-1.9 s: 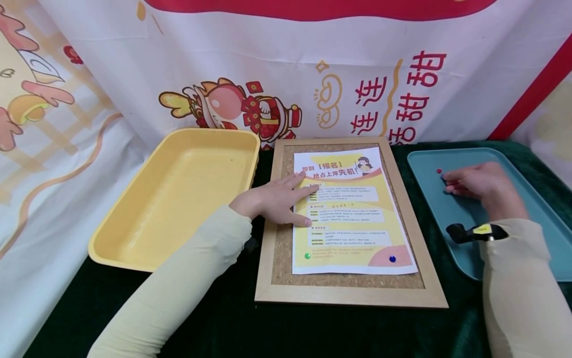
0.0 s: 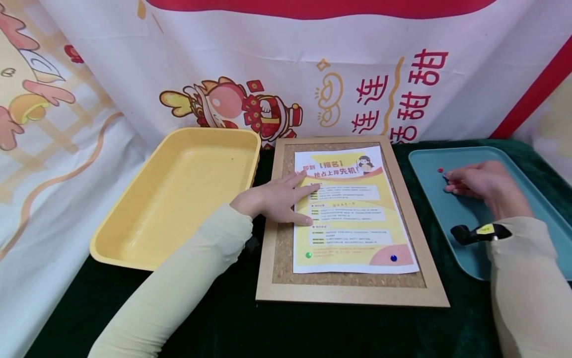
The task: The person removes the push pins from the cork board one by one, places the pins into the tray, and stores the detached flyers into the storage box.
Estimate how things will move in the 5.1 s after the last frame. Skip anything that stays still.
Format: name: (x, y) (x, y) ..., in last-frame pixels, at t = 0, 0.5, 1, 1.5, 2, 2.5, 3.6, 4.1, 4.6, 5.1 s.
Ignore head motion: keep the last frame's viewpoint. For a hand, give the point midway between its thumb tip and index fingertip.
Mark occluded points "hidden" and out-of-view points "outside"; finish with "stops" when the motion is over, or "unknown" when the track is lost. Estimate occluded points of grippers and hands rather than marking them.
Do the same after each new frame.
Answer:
right hand: (442, 172) (442, 173) (443, 171) (443, 171) (444, 171) (447, 169) (424, 158) (395, 157) (369, 165) (348, 180)

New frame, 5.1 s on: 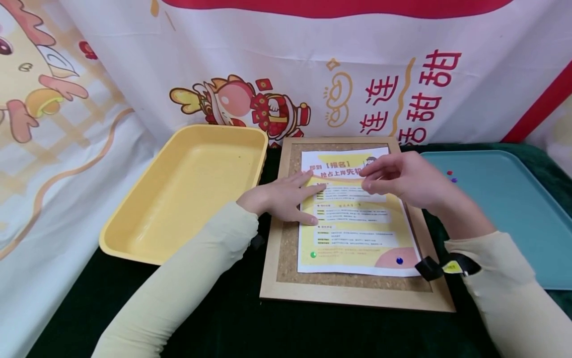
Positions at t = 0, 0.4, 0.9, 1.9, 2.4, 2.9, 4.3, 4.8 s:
green push pin: (313, 255) (313, 255) (313, 255) (313, 255) (313, 255) (313, 255) (326, 219) (338, 207)
right hand: (355, 180) (339, 196) (322, 217) (313, 251) (312, 256) (312, 257) (321, 218) (333, 207)

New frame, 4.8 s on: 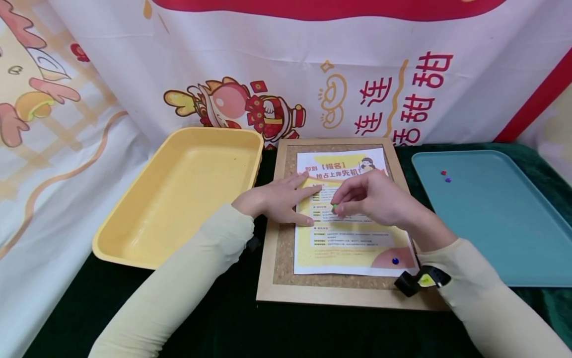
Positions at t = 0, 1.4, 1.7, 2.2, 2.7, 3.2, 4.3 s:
green push pin: (334, 208) (365, 188) (372, 184) (382, 180) (395, 175) hidden hidden
right hand: (329, 208) (359, 186) (366, 181) (375, 177) (388, 172) (409, 165) (439, 167)

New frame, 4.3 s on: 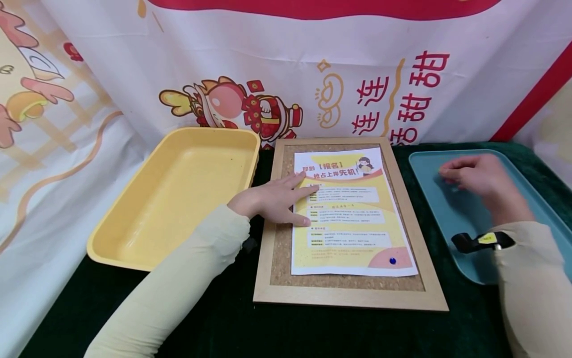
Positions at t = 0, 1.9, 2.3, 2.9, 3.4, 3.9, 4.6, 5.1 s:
right hand: (436, 167) (451, 179) unknown

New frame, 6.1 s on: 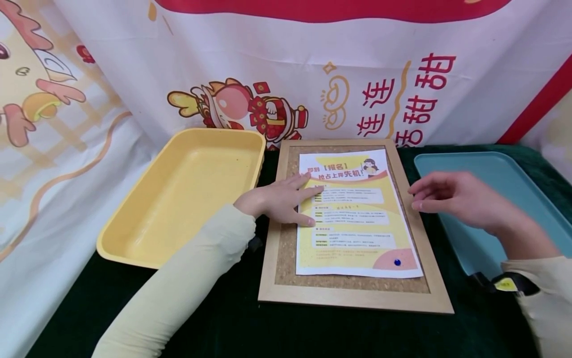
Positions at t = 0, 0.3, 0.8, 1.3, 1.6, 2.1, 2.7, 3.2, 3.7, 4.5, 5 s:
blue push pin: (397, 263) (397, 263) (397, 263) (397, 263) (397, 263) (397, 262) (396, 262) (396, 263) (397, 263) (394, 253) (397, 231)
right hand: (404, 198) (396, 209) (390, 229) (387, 246) (388, 255) (388, 258) (389, 263) (389, 262) (389, 262) (389, 252) (387, 230)

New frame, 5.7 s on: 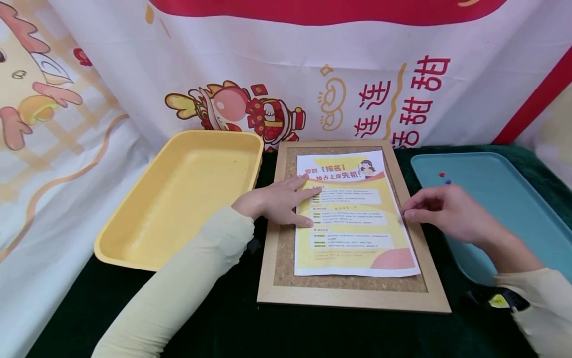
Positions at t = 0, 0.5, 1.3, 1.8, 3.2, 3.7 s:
right hand: (396, 212) (411, 201) (433, 187) (445, 182) unknown

